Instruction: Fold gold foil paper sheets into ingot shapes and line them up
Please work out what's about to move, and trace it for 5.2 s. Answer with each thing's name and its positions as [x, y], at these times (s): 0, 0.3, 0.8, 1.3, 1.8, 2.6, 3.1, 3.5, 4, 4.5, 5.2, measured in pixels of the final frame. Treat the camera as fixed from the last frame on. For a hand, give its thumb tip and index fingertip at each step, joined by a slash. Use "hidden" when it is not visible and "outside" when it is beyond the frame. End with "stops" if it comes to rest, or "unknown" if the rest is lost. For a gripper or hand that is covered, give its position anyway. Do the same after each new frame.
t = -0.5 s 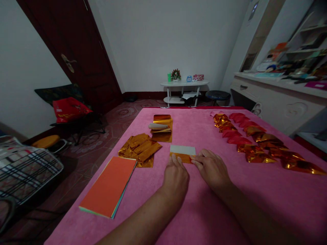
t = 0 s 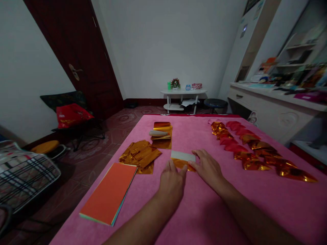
gold foil paper sheet with white back: [183, 161] [186, 163] [190, 170] [189, 167] [193, 170] [194, 165] [194, 163] [193, 163] [195, 165] [192, 163] [191, 163]
left hand: [179, 176]/[185, 164] [180, 170]/[187, 166] [184, 179]/[190, 182] [185, 181]/[193, 182] [193, 188]/[197, 175] [187, 169]/[192, 169] [186, 163]/[188, 167] [189, 167]/[191, 167] [188, 169]/[192, 168] [182, 161]/[183, 155] [184, 158]/[183, 168]
right hand: [193, 160]/[192, 154] [194, 161]/[193, 161] [202, 171]/[198, 168] [198, 184]/[191, 189] [208, 191]/[196, 176] [204, 173]/[203, 166] [204, 167]/[202, 167] [201, 170]/[194, 168] [198, 171]/[197, 164] [202, 168]/[199, 168] [206, 165]/[202, 162]

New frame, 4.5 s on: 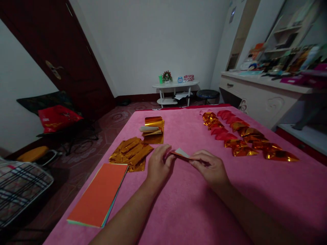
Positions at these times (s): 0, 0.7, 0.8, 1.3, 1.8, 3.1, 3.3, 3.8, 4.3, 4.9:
gold foil paper sheet with white back: [182, 155] [181, 155] [181, 154] [178, 151] [180, 158] [175, 165] [182, 159] [179, 162] [184, 173] [185, 174]
left hand: [172, 155]/[173, 148] [173, 151]/[173, 162] [172, 151]/[173, 161] [172, 156]/[172, 164] [154, 152]/[172, 159] [179, 174]/[175, 157] [174, 166]/[171, 151] [176, 162]/[176, 161] [175, 166]/[172, 151] [176, 172]/[178, 172]
right hand: [192, 160]/[189, 160] [196, 156]/[191, 154] [196, 154]/[193, 149] [191, 159]/[189, 152] [193, 163]/[193, 160] [191, 167]/[192, 155] [188, 166]/[192, 161] [187, 164]/[185, 160] [195, 172]/[194, 161] [200, 167]/[190, 164]

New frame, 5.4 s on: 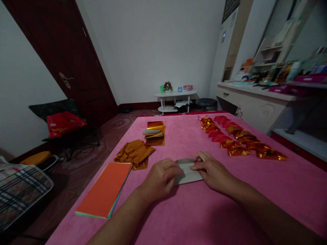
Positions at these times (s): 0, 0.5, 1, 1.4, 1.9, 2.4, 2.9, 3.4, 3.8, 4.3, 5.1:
gold foil paper sheet with white back: [187, 171] [184, 169] [183, 163] [182, 162] [181, 163] [180, 165] [179, 170] [181, 166] [179, 161] [181, 163] [177, 163]
left hand: [175, 175]/[184, 173] [182, 192]/[180, 164] [175, 165]/[179, 171] [174, 168]/[176, 168] [172, 166]/[174, 162] [175, 168]/[169, 152] [172, 162]/[172, 166] [173, 161]/[172, 166] [171, 159]/[165, 167] [175, 165]/[178, 163] [174, 178]/[174, 165]
right hand: [200, 169]/[191, 172] [200, 172]/[189, 164] [194, 164]/[199, 173] [193, 164]/[196, 168] [193, 165]/[194, 166] [193, 166]/[196, 166] [195, 164]/[194, 166] [193, 162]/[190, 165] [187, 161]/[192, 168] [189, 165]/[186, 166] [195, 172]/[182, 165]

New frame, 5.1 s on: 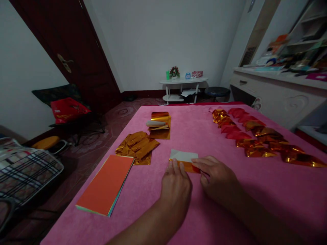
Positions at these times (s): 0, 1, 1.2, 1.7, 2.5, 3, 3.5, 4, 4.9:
gold foil paper sheet with white back: [184, 161] [186, 158] [185, 158] [184, 158] [190, 158] stops
left hand: [180, 178]/[181, 163] [182, 171]/[190, 173] [182, 170]/[191, 173] [186, 173]/[193, 174] [188, 170]/[189, 171] [188, 175]/[194, 172] [190, 176]/[194, 172] [188, 176]/[195, 170] [195, 178]/[197, 175]
right hand: [206, 175]/[191, 164] [196, 167]/[197, 171] [195, 165]/[197, 169] [197, 165]/[198, 166] [205, 168]/[205, 171] [208, 171]/[195, 166] [201, 166]/[197, 167] [195, 164]/[193, 162] [192, 149]/[195, 148]

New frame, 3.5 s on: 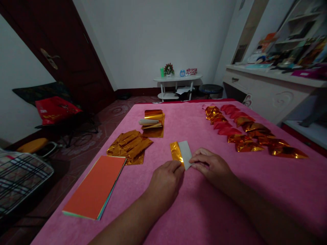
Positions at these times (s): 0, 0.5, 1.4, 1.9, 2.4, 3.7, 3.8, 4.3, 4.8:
gold foil paper sheet with white back: [181, 154] [180, 154] [181, 154] [183, 154] [200, 173] [178, 169] [177, 167] [181, 164] [181, 161]
left hand: [182, 173]/[186, 170] [180, 174]/[187, 168] [187, 175]/[189, 173] [187, 175]/[191, 174] [188, 170]/[186, 174] [177, 155]/[176, 155] [179, 153]/[178, 153] [183, 153]/[184, 151] [182, 179]/[186, 176]
right hand: [193, 163]/[189, 164] [187, 161]/[185, 160] [185, 146]/[187, 145] [176, 146]/[175, 143] [211, 168]/[216, 173] [188, 162]/[183, 159] [192, 165]/[183, 157] [190, 169]/[183, 174] [189, 168]/[184, 165]

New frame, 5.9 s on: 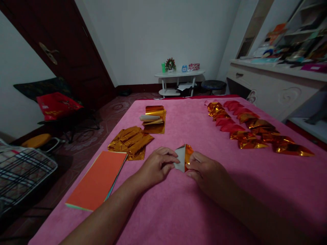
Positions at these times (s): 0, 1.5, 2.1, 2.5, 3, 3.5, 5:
gold foil paper sheet with white back: [183, 158] [185, 158] [185, 156] [185, 157] [184, 155] [189, 163] [184, 165]
left hand: [173, 165]/[183, 164] [183, 164]/[182, 168] [180, 161]/[182, 162] [180, 161]/[181, 161] [178, 159]/[180, 160] [189, 173]/[193, 169] [176, 161]/[180, 161]
right hand: [190, 170]/[191, 175] [190, 169]/[188, 172] [189, 169]/[189, 173] [190, 170]/[189, 172] [189, 170]/[184, 171] [203, 171]/[196, 175] [199, 173]/[194, 175]

